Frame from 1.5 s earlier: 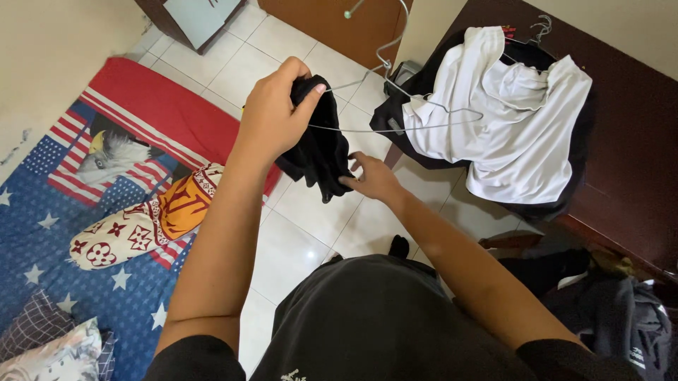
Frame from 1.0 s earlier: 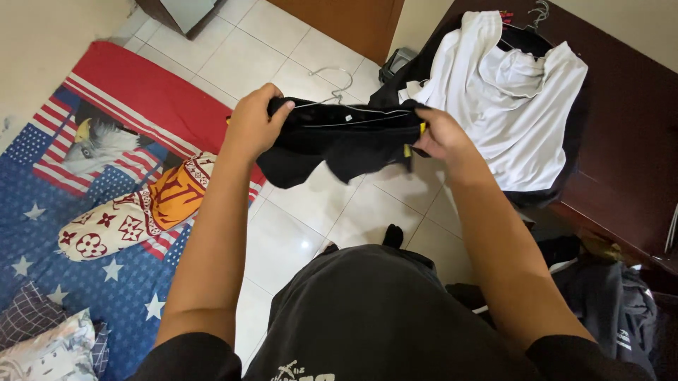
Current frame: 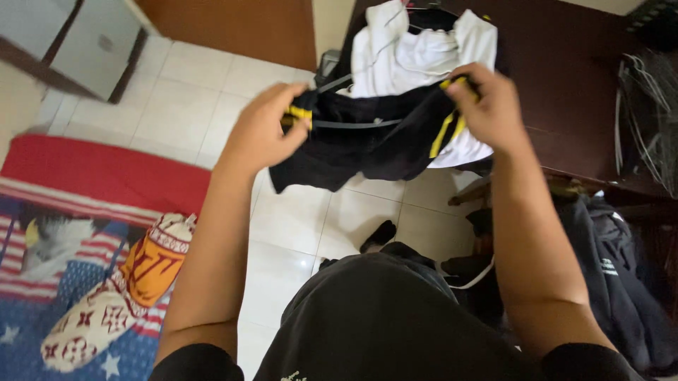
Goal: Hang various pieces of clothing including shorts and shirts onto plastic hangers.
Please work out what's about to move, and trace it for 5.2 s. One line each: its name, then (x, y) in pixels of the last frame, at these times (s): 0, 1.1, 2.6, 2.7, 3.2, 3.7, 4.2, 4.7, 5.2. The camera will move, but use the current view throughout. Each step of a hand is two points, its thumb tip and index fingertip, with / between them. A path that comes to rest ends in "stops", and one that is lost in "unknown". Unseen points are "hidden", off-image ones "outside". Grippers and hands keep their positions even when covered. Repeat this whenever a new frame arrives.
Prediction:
black yellow-striped shorts on wire hanger: (366, 138) (429, 75) (422, 76) (422, 76) (422, 76) (420, 82) (418, 92) (444, 87) (400, 158)
dark gray jacket with white stripes: (609, 275) (609, 275) (593, 314) (600, 310) (615, 280) (615, 280) (615, 280) hidden hidden
left hand: (308, 122)/(303, 91) (392, 2)/outside (517, 187)/(527, 170) (509, 175)/(518, 157) (446, 106)/(442, 81) (386, 18)/outside (388, 27)/(387, 8) (387, 34)/(379, 25) (337, 213)/(347, 216)
right hand: (450, 89)/(452, 81) (477, 16)/(480, 11) (607, 272)/(608, 273) (646, 276)/(652, 275) (591, 140)/(618, 130) (468, 39)/(489, 2) (466, 47)/(482, 28) (477, 26)/(475, 15) (374, 113)/(367, 109)

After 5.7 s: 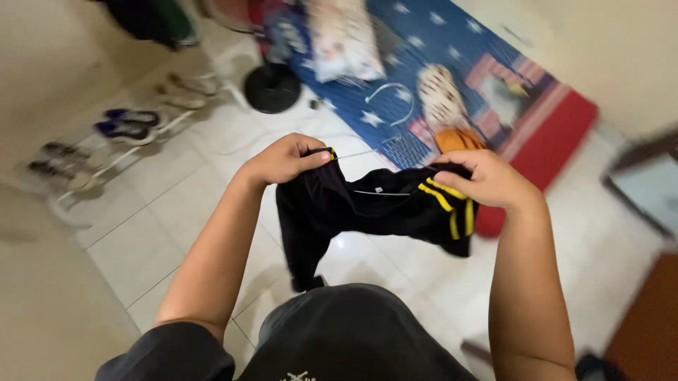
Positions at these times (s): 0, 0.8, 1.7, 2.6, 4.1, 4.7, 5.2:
black yellow-striped shorts on wire hanger: (366, 210) (139, 73) outside outside hidden hidden outside
left hand: (326, 157)/(327, 166) (35, 64)/(20, 67) outside outside (293, 179)/(301, 179) (428, 290)/(444, 291) outside
right hand: (438, 178)/(428, 168) (125, 18)/(112, 23) outside outside (270, 227)/(282, 231) (399, 359)/(404, 365) outside

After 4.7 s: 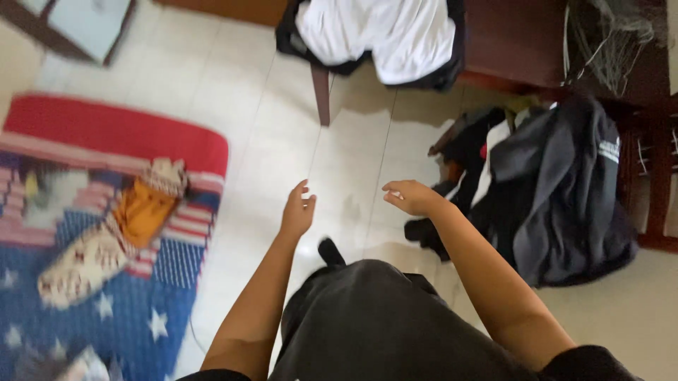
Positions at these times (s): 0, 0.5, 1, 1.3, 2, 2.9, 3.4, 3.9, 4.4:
white shorts on wire hanger: (381, 32) (381, 32) (379, 45) (375, 49) (381, 46) (343, 65) (315, 246) (330, 376) outside
left hand: (314, 197)/(306, 181) (337, 74)/(333, 60) outside outside outside (283, 79)/(281, 85) (325, 317)/(313, 334) outside outside
right hand: (384, 197)/(383, 188) (406, 72)/(404, 69) outside outside outside (333, 3)/outside (285, 211)/(254, 212) outside outside

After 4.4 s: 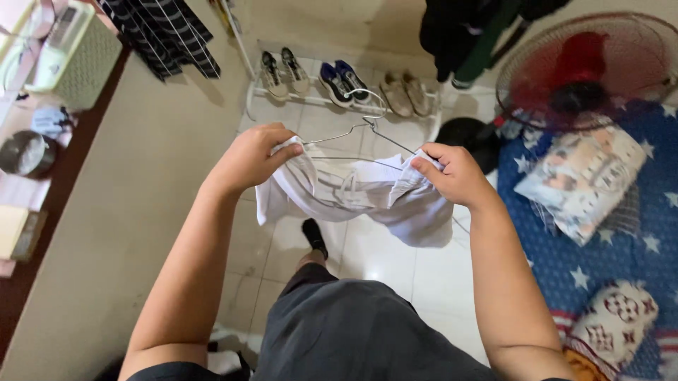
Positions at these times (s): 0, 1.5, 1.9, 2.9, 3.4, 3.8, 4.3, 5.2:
white shorts on wire hanger: (360, 199) outside outside outside stops
left hand: (302, 150)/(292, 146) outside outside outside (407, 210)/(403, 208) (400, 363)/(398, 357) outside outside
right hand: (413, 164)/(413, 166) outside outside (465, 23)/(468, 31) (370, 259)/(370, 265) outside outside outside

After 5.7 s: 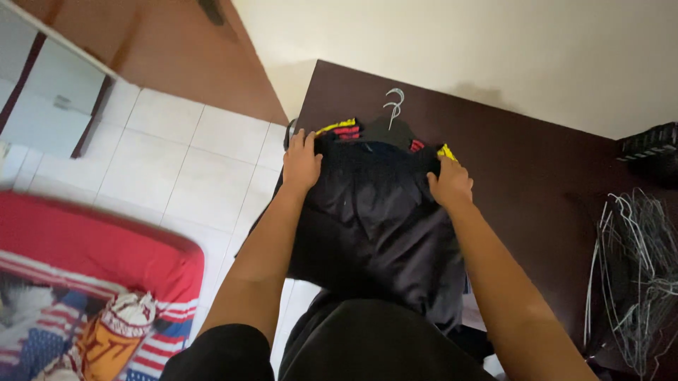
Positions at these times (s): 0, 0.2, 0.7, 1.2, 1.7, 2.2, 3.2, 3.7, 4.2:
plain black shorts on plastic hanger: (376, 222) (373, 220) (376, 234) (390, 308) outside outside outside outside outside
left hand: (319, 156)/(311, 132) (324, 154)/(322, 131) (325, 167)/(319, 153) (290, 301)/(286, 300) outside outside outside outside unknown
right hand: (429, 175)/(441, 155) (426, 174)/(439, 156) (434, 181)/(442, 166) (416, 229)/(413, 219) outside outside outside outside unknown

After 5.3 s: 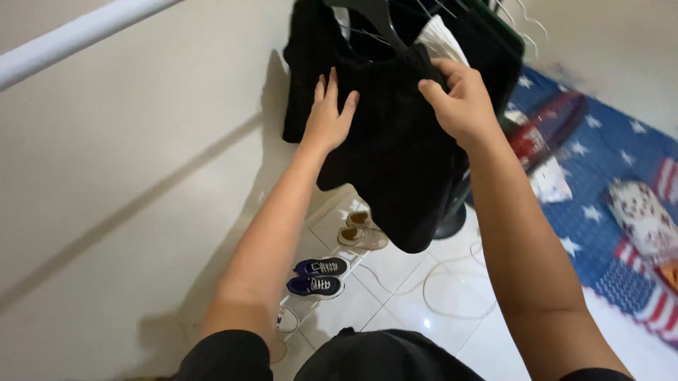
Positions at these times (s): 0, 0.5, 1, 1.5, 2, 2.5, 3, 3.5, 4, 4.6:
plain black shorts on plastic hanger: (387, 143) (366, 116) (366, 116) hidden hidden hidden hidden hidden hidden hidden
left hand: (354, 93)/(331, 66) (398, 184)/(374, 162) outside/(541, 371) outside outside outside outside outside outside unknown
right hand: (421, 84)/(416, 70) (477, 211)/(485, 204) outside outside outside outside outside outside outside unknown

